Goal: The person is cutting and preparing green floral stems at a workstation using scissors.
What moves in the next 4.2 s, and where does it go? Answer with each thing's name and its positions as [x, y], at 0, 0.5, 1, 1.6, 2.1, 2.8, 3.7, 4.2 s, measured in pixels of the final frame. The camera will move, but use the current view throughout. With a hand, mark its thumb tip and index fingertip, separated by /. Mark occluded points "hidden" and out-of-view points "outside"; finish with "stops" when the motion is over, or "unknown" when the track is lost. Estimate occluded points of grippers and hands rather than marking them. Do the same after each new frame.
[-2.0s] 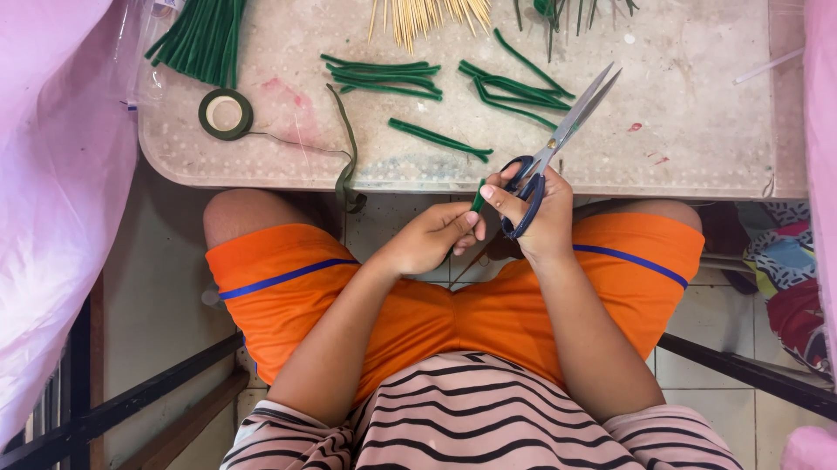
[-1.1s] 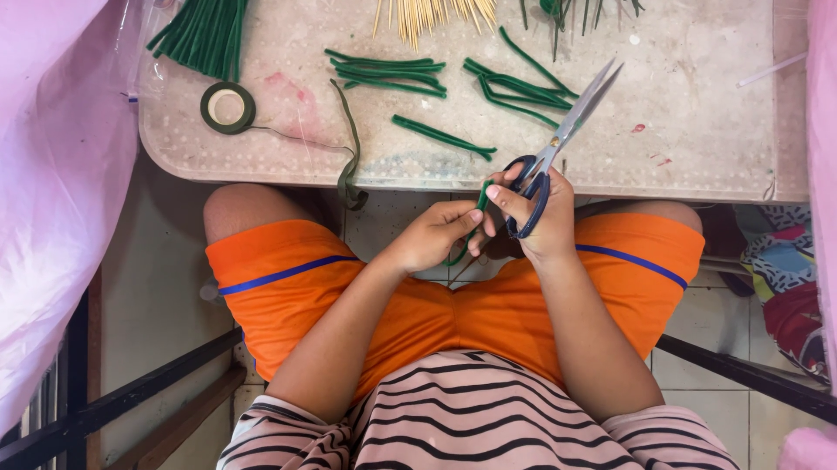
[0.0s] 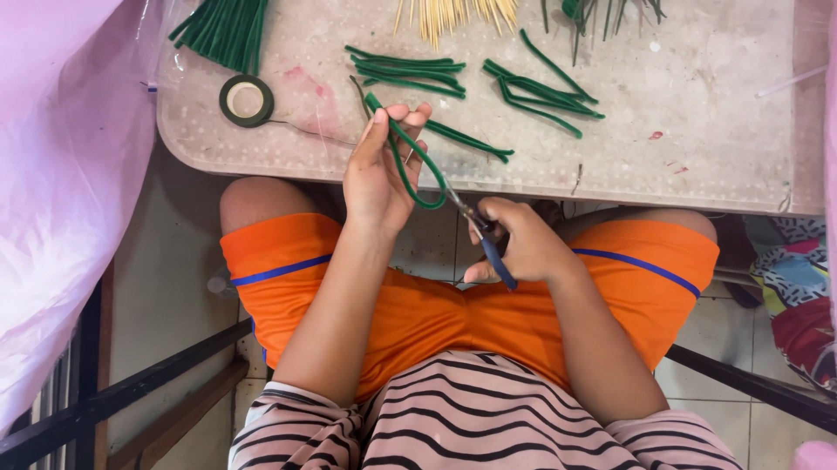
blue-handled scissors: [471, 218] [459, 224] [481, 222] [479, 217] [460, 223] [554, 199] [606, 167] [592, 159]
green pipe cleaner: [409, 159] [422, 157] [454, 168] [459, 167] [440, 169] [452, 157] stops
left hand: [383, 114]/[406, 111] [402, 130]/[422, 126] [432, 146]/[451, 137] [436, 144]/[455, 144] [431, 144]/[448, 143] [423, 138]/[442, 139] [255, 51]/[260, 40] [236, 42]/[240, 48]
right hand: [460, 286]/[479, 237] [448, 290]/[465, 234] [458, 302]/[454, 231] [465, 295]/[453, 233] [442, 265]/[462, 247] [515, 223]/[524, 239] [568, 185]/[563, 207] [560, 180]/[555, 205]

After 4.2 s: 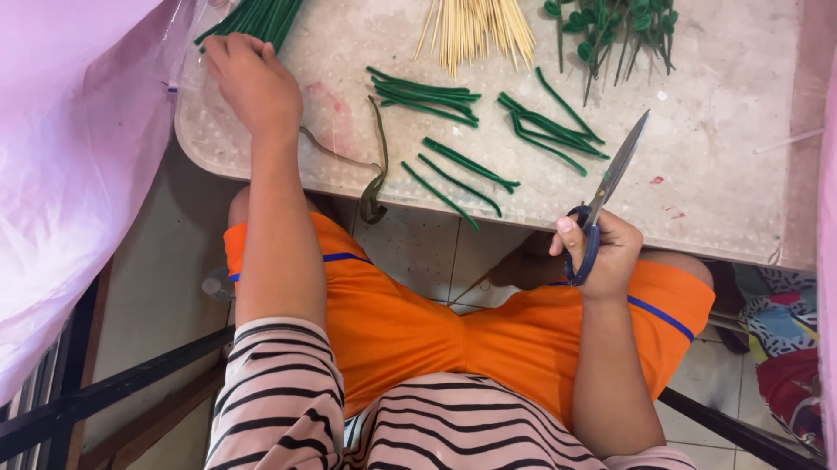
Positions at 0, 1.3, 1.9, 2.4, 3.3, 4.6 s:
blue-handled scissors: [598, 200] [665, 164] [664, 173] stops
green pipe cleaner: [460, 184] [460, 184] [445, 163] [453, 167] [469, 176] [469, 176]
green pipe cleaner: [439, 195] [439, 195] [439, 171] [444, 172] [453, 174] [453, 174]
green pipe cleaner: hidden [379, 110] [336, 79] [374, 94] [433, 212] [501, 243]
left hand: [258, 50]/[262, 56] [412, 141]/[412, 147] [376, 120]/[382, 118] [426, 151]/[439, 157] [403, 144]/[420, 160] [473, 228]/[459, 241]
right hand: [563, 214]/[556, 238] [640, 187]/[660, 177] [459, 186]/[454, 178] [461, 201]/[468, 182] [511, 323]/[508, 313] [520, 188]/[522, 177]

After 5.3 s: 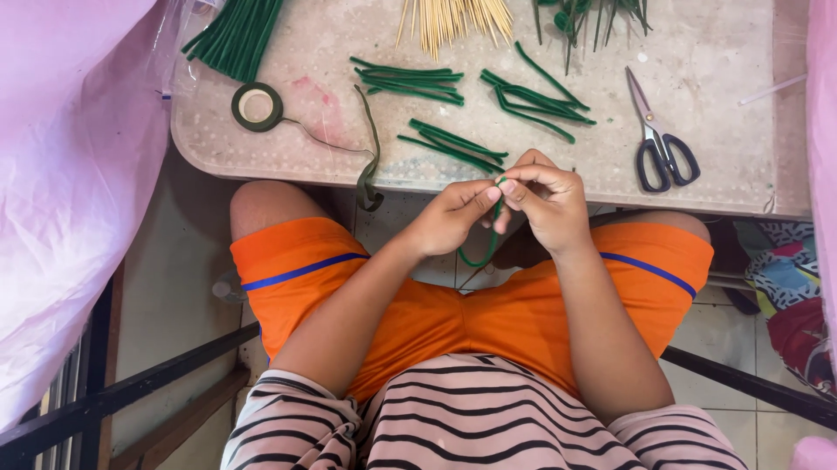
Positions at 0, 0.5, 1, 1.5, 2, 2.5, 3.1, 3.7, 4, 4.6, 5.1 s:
green pipe cleaner: [490, 242] [483, 233] [480, 228] [484, 205] [497, 191] [493, 185] [483, 210] [552, 159] [560, 163] [506, 196] [415, 94]
left hand: [500, 186]/[517, 209] [493, 186]/[498, 213] [491, 181]/[495, 210] [493, 185]/[493, 216] [495, 189]/[492, 215] [494, 185]/[500, 212] [492, 184]/[496, 212] [518, 188]/[518, 221] [520, 200]/[503, 246] [494, 183]/[508, 177] [429, 129]/[445, 143]
right hand: [498, 182]/[496, 179] [500, 180]/[497, 174] [498, 178]/[493, 171] [496, 182]/[495, 172] [487, 190]/[489, 180] [493, 177]/[493, 165] [493, 181]/[492, 167] [586, 121]/[587, 124] [597, 119]/[602, 125] [536, 158]/[533, 159] [652, 147]/[673, 145]

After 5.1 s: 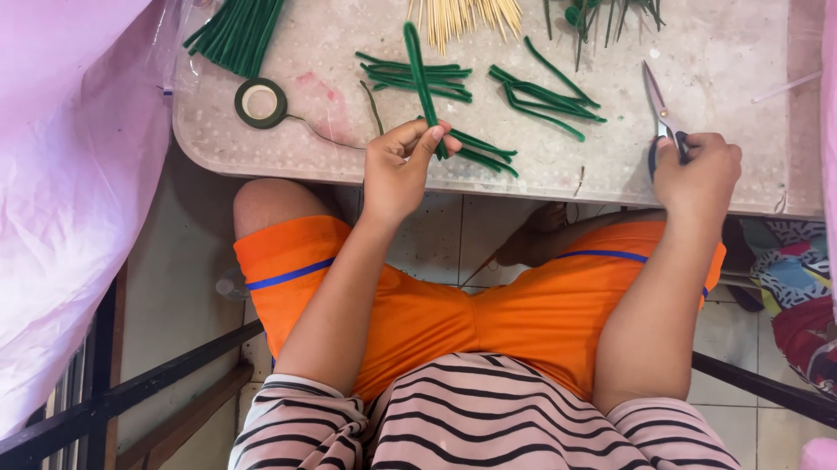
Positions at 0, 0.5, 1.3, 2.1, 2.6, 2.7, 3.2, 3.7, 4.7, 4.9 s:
blue-handled scissors: [664, 127] [697, 87] [496, 156] [522, 140] [613, 114] [656, 97] [687, 128] stops
green pipe cleaner: [424, 91] [432, 86] [468, 103] [503, 139] [496, 149] [493, 142] [491, 145] [488, 151] [466, 140] [467, 156]
green pipe cleaner: hidden hidden hidden hidden [495, 155] [493, 151] [490, 153] [466, 192] [418, 266] [418, 266]
left hand: [438, 127]/[454, 141] [438, 124]/[451, 141] [457, 139]/[467, 148] [464, 168]/[469, 179] [444, 153]/[453, 154] [433, 145]/[449, 145] [422, 144]/[446, 140] [438, 141]/[451, 139] [464, 132]/[479, 140] [467, 143]/[477, 156]
right hand: [661, 144]/[683, 143] [654, 137]/[667, 125] [501, 192]/[467, 205] [532, 175]/[485, 190] [597, 129]/[558, 160] [617, 117]/[602, 142] [694, 150]/[710, 141] [525, 156]/[519, 145] [502, 185]/[504, 180] [510, 183]/[512, 170]

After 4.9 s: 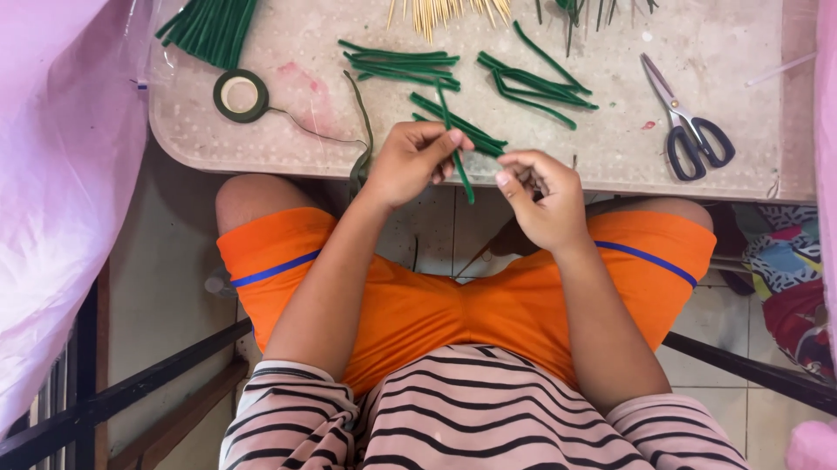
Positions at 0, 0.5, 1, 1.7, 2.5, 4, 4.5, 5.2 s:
green pipe cleaner: [455, 146] [482, 198] [486, 201] [501, 175] [580, 155] [611, 147] [574, 158] [537, 167]
green pipe cleaner: [416, 251] [416, 251] [416, 251] [416, 251] [416, 251] [511, 130] [465, 117] [465, 117]
left hand: [455, 133]/[466, 146] [492, 193]/[492, 208] [485, 186]/[492, 178] [479, 170]/[476, 161] [366, 256]/[364, 241] [459, 177]/[468, 153] [530, 149]/[543, 128] [516, 158]/[526, 168]
right hand: [500, 174]/[502, 160] [507, 149]/[504, 141] [499, 155]/[496, 154] [489, 172]/[488, 171] [583, 152]/[581, 154] [600, 140]/[599, 139] [565, 151]/[563, 150] [538, 167]/[533, 170]

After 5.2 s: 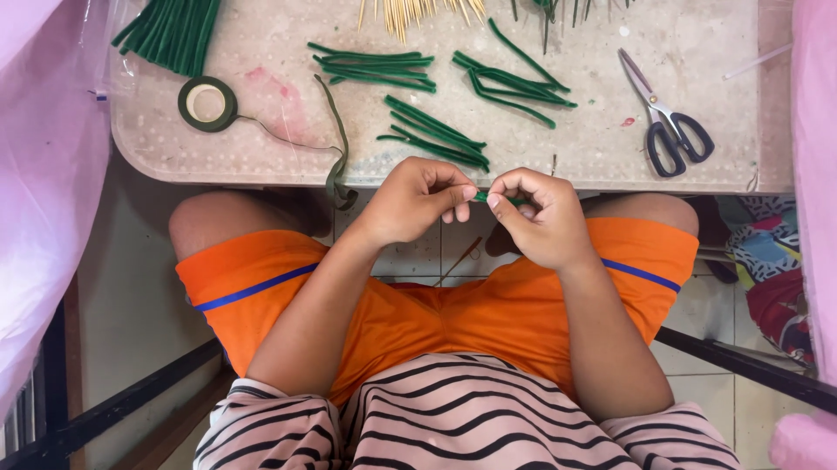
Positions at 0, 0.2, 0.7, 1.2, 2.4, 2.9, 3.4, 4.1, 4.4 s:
green pipe cleaner: [492, 197] [490, 197] [494, 194] [478, 194] [505, 178] [508, 170] [488, 183] [506, 169] [497, 170]
left hand: [470, 188]/[481, 199] [469, 192]/[479, 200] [473, 194]/[481, 186] [457, 190]/[468, 189] [467, 187]/[470, 188] [481, 194]/[481, 187] [469, 216]/[471, 220] [491, 180]/[499, 158] [472, 167]/[485, 155]
right hand: [494, 196]/[488, 200] [492, 199]/[487, 201] [489, 190]/[483, 190] [484, 187]/[478, 188] [486, 193]/[476, 194] [489, 184]/[492, 180] [478, 199]/[477, 203] [486, 170]/[482, 171] [477, 171]/[479, 169]

